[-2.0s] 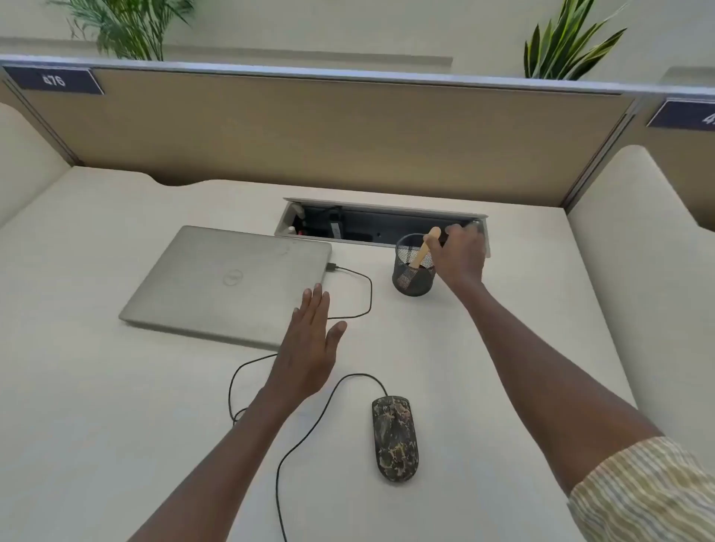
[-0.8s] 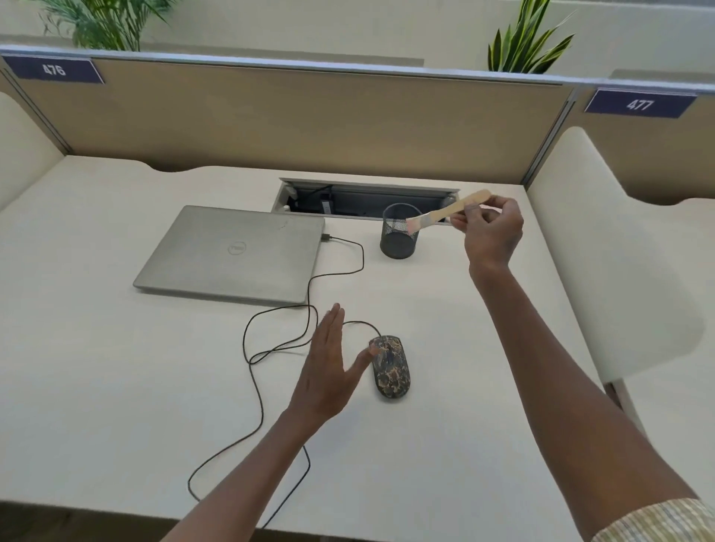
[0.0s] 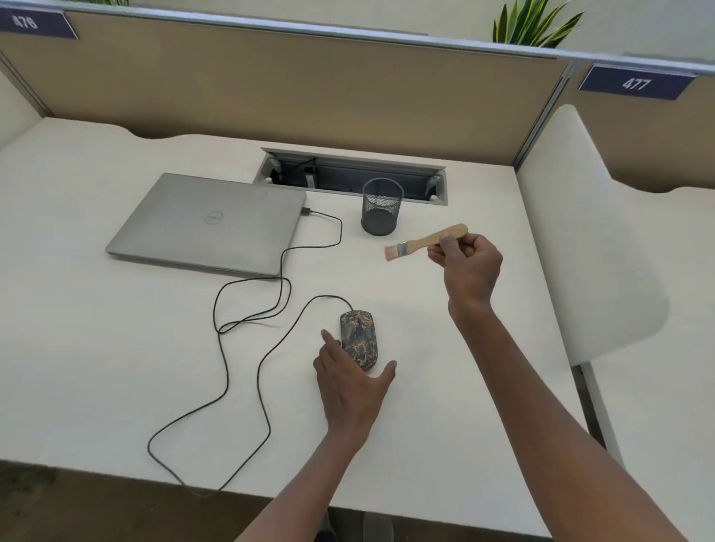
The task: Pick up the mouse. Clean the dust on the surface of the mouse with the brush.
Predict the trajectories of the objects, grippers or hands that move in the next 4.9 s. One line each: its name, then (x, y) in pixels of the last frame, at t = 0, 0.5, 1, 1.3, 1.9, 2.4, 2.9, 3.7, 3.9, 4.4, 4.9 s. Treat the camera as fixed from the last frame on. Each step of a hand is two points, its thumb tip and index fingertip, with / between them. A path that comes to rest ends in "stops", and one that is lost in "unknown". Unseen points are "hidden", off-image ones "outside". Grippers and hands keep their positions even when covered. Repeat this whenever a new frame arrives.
small wooden-handled brush: (426, 241) (423, 253) (422, 252) (422, 253) (409, 275) (360, 374) (373, 479) outside outside outside outside
dusty dark wired mouse: (359, 340) (359, 340) (352, 342) (352, 343) (328, 388) (247, 464) (229, 516) outside outside outside outside
left hand: (394, 362)/(320, 334) (385, 362)/(321, 341) (372, 365)/(317, 340) (373, 367)/(314, 338) (350, 422)/(277, 378) (264, 516)/(182, 451) outside/(154, 501) outside outside outside outside
right hand: (448, 238)/(447, 241) (444, 247)/(443, 251) (443, 248)/(442, 249) (444, 249)/(443, 250) (426, 276)/(433, 274) (376, 380)/(376, 377) (405, 482)/(394, 453) outside outside outside outside

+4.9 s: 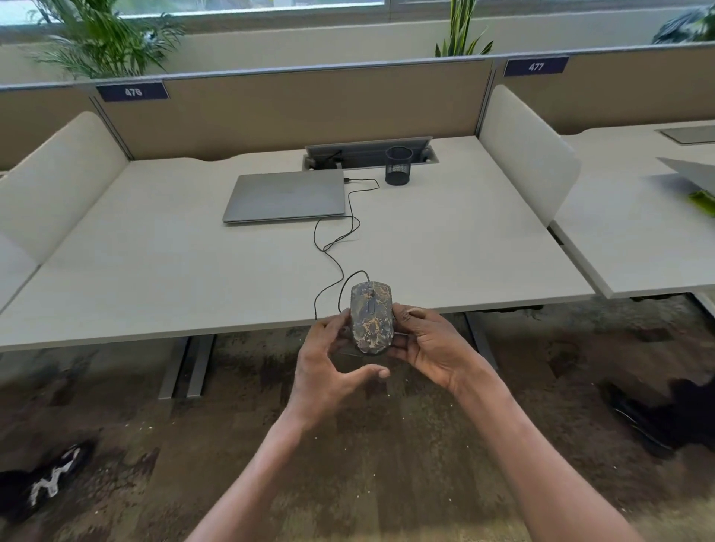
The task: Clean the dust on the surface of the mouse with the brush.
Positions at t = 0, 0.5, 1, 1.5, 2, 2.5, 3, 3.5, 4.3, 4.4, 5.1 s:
small wooden-handled brush: (414, 314) (420, 311) (424, 313) (425, 317) (412, 324) (420, 332) (443, 362) (433, 394) (376, 374) (374, 375) (373, 368)
dusty dark wired mouse: (371, 317) (377, 318) (380, 320) (381, 324) (368, 334) (371, 352) (362, 409) (328, 449) (331, 432) (333, 432) (330, 437)
left hand: (392, 368)/(355, 306) (390, 367)/(338, 278) (398, 374)/(353, 276) (397, 376)/(347, 276) (388, 386)/(328, 286) (391, 404)/(330, 306) (384, 468)/(319, 361) (335, 518)/(301, 394) (335, 499)/(304, 379) (336, 498)/(304, 378) (336, 502)/(301, 383)
right hand: (392, 307)/(370, 314) (397, 306)/(376, 313) (399, 309)/(378, 318) (401, 313)/(381, 322) (388, 321)/(364, 330) (396, 329)/(373, 337) (432, 353)/(416, 345) (432, 395)/(430, 386) (373, 371)/(392, 348) (371, 371)/(390, 348) (370, 365)/(390, 340)

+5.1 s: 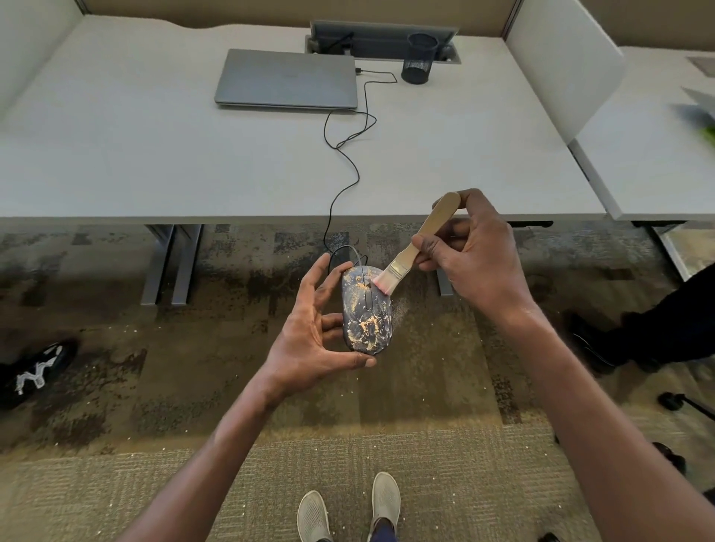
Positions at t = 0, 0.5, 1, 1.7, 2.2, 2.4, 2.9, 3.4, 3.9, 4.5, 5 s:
small wooden-handled brush: (418, 242) (412, 240) (424, 224) (428, 228) (445, 237) (439, 233) (440, 268) (463, 309) (483, 297) (467, 307) (461, 291)
dusty dark wired mouse: (366, 310) (369, 316) (372, 322) (376, 327) (378, 329) (383, 326) (384, 320) (384, 311) stops
left hand: (372, 365)/(335, 258) (372, 372)/(337, 261) (374, 378)/(339, 265) (379, 384)/(342, 268) (383, 389)/(342, 270) (388, 385)/(348, 270) (393, 379)/(345, 267) (395, 366)/(340, 259) (402, 367)/(345, 258) stops
right hand: (417, 238)/(439, 214) (409, 237)/(425, 207) (424, 216)/(443, 189) (427, 219)/(447, 193) (443, 228)/(466, 204) (438, 226)/(464, 199) (437, 263)/(460, 236) (465, 306)/(483, 282) (480, 295)/(506, 278) (463, 300)/(495, 284) (458, 283)/(494, 268)

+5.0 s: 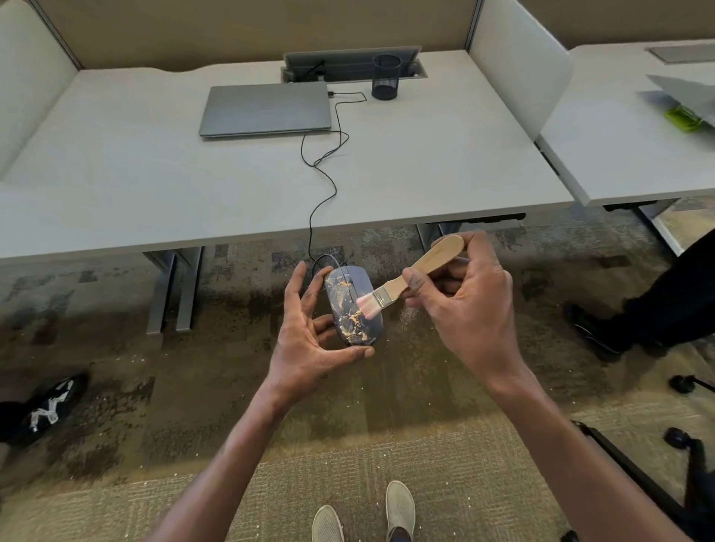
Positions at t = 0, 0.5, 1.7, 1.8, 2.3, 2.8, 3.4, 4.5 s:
small wooden-handled brush: (410, 277) (433, 266) (431, 269) (433, 275) (443, 257) (406, 242) (405, 244) (432, 298)
dusty dark wired mouse: (353, 305) (357, 306) (361, 297) (358, 295) (357, 292) (369, 298) (373, 296) (358, 287)
left hand: (372, 355)/(313, 262) (376, 355)/(317, 260) (377, 349)/(321, 254) (377, 346)/(319, 252) (373, 343)/(315, 249) (383, 350)/(330, 253) (388, 346)/(332, 251) (380, 335)/(316, 247)
right hand: (407, 270)/(436, 253) (431, 257)/(460, 242) (441, 271)/(452, 252) (444, 278)/(453, 260) (453, 260)/(462, 240) (423, 242)/(419, 221) (422, 245)/(416, 225) (451, 295)/(447, 279)

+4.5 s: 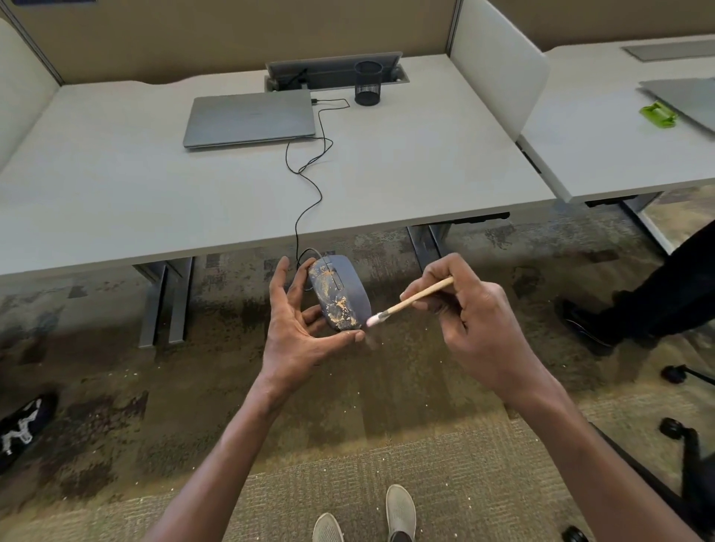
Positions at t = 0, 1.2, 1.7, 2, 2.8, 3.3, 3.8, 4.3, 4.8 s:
small wooden-handled brush: (410, 301) (400, 301) (410, 255) (386, 240) (399, 255) (395, 272) (400, 254) (401, 258) (410, 253)
dusty dark wired mouse: (340, 293) (331, 284) (347, 294) (352, 303) (349, 302) (350, 299) (356, 299) (362, 300) (360, 285)
left hand: (363, 339)/(297, 254) (358, 330)/(290, 250) (365, 343)/(306, 252) (364, 352)/(310, 257) (362, 356)/(309, 256) (363, 353)/(311, 253) (372, 353)/(321, 250) (372, 353)/(323, 247) (382, 346)/(324, 277)
right hand: (430, 297)/(422, 282) (409, 300)/(411, 284) (416, 254)/(430, 219) (395, 236)/(395, 200) (397, 239)/(406, 245) (391, 263)/(390, 264) (382, 258)/(367, 264) (375, 263)/(365, 263) (384, 253)/(375, 253)

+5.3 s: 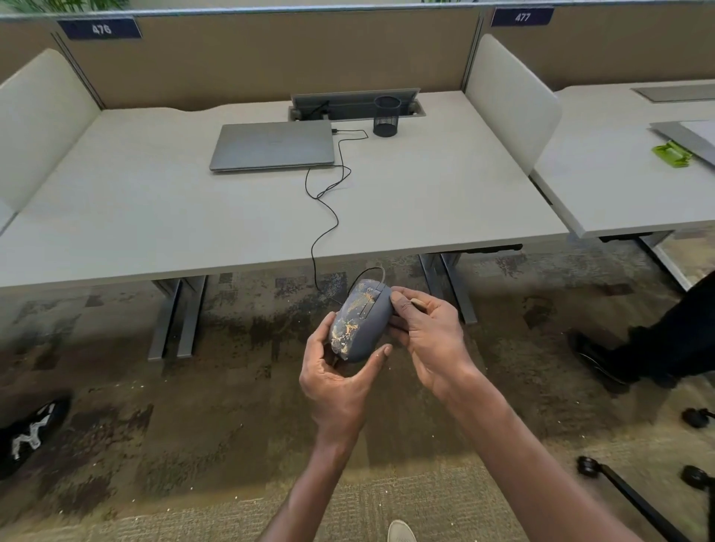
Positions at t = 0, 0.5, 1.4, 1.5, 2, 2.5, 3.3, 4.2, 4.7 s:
small wooden-handled brush: (417, 304) (416, 312) (467, 292) (467, 283) (420, 277) (393, 285) (408, 265) (405, 271) (410, 265)
dusty dark wired mouse: (361, 321) (354, 321) (351, 330) (352, 333) (355, 343) (356, 347) (350, 340) (342, 333) (344, 339)
left hand: (389, 348)/(333, 313) (369, 351)/(326, 313) (357, 364)/(321, 321) (357, 369)/(323, 324) (359, 382)/(331, 332) (358, 385)/(331, 334) (354, 378)/(324, 327) (346, 367)/(317, 320) (344, 381)/(319, 329)
right hand: (393, 297)/(387, 293) (392, 302)/(385, 296) (451, 290)/(444, 260) (461, 285)/(451, 262) (418, 273)/(432, 257) (389, 277)/(405, 262) (404, 256)/(417, 245) (405, 262)/(414, 252) (408, 257)/(418, 241)

